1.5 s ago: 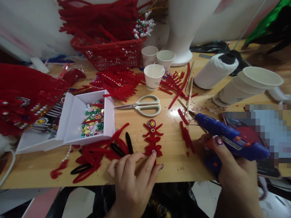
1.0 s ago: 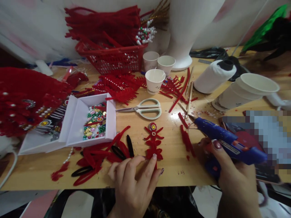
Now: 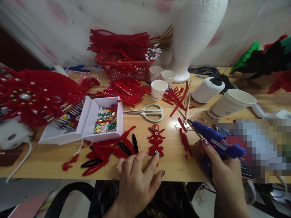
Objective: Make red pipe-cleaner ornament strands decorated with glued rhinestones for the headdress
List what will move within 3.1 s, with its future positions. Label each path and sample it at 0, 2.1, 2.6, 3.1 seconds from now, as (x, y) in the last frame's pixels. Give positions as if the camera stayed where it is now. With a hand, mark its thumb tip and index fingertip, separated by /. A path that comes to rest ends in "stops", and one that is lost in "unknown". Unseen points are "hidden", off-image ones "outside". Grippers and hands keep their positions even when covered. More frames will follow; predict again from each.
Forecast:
blue hot glue gun: (216, 142) hidden hidden (217, 136)
left hand: (159, 167)/(159, 156) (104, 117)/(112, 114) (106, 118)/(109, 121) (109, 119)/(113, 117)

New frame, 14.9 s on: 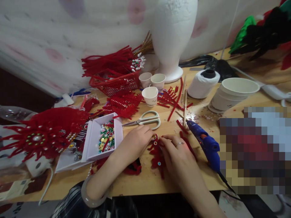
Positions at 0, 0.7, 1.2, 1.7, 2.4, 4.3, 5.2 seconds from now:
blue hot glue gun: (207, 144) (207, 144) (207, 144) (207, 144) (207, 144) (179, 203) (183, 190)
red pipe-cleaner ornament strand with rhinestones: (157, 154) (156, 157) (155, 162) (154, 161) (155, 154) (139, 161) (140, 165)
left hand: (153, 138)/(154, 138) (152, 141)/(155, 138) (151, 146)/(154, 141) (150, 145)/(156, 141) (143, 140)/(145, 138) (137, 164)/(137, 146) (140, 167)/(144, 151)
right hand: (164, 145)/(158, 139) (164, 141)/(159, 137) (160, 142)/(155, 145) (161, 141)/(154, 143) (164, 160)/(164, 142) (163, 201)/(167, 187) (168, 190)/(169, 187)

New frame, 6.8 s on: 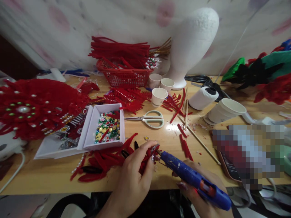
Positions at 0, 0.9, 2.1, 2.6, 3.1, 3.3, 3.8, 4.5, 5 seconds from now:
blue hot glue gun: (194, 179) (188, 177) (202, 177) (217, 153) (205, 147) stops
red pipe-cleaner ornament strand with rhinestones: (147, 157) (149, 153) (151, 157) (152, 149) (160, 157) (161, 159) (167, 156) (171, 158) (170, 157)
left hand: (149, 157)/(156, 143) (151, 153)/(157, 139) (152, 157)/(163, 143) (146, 154)/(151, 150) (151, 160)/(158, 158) (150, 160)/(160, 156) (162, 155)/(165, 148) (166, 157)/(169, 153) (161, 153)/(169, 151)
right hand: (177, 177)/(179, 180) (173, 173)/(173, 167) (187, 178)/(182, 180) (202, 152)/(202, 154) unknown

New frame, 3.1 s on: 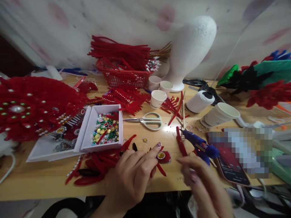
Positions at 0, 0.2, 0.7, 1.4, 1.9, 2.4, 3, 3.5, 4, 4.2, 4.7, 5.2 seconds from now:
red pipe-cleaner ornament strand with rhinestones: (160, 160) (161, 162) (166, 159) (170, 161) (169, 160) (168, 162) (168, 164) (167, 161) (166, 164) (166, 164) (163, 163) (167, 161)
left hand: (151, 164)/(158, 161) (149, 163)/(159, 159) (161, 158)/(165, 151) (165, 160)/(168, 156) (160, 156)/(168, 154) (158, 156)/(166, 154) (169, 166)/(169, 160) (163, 162)/(166, 161) (161, 160)/(165, 164) (160, 160)/(164, 164) (157, 156)/(159, 165) (166, 163)/(161, 164)

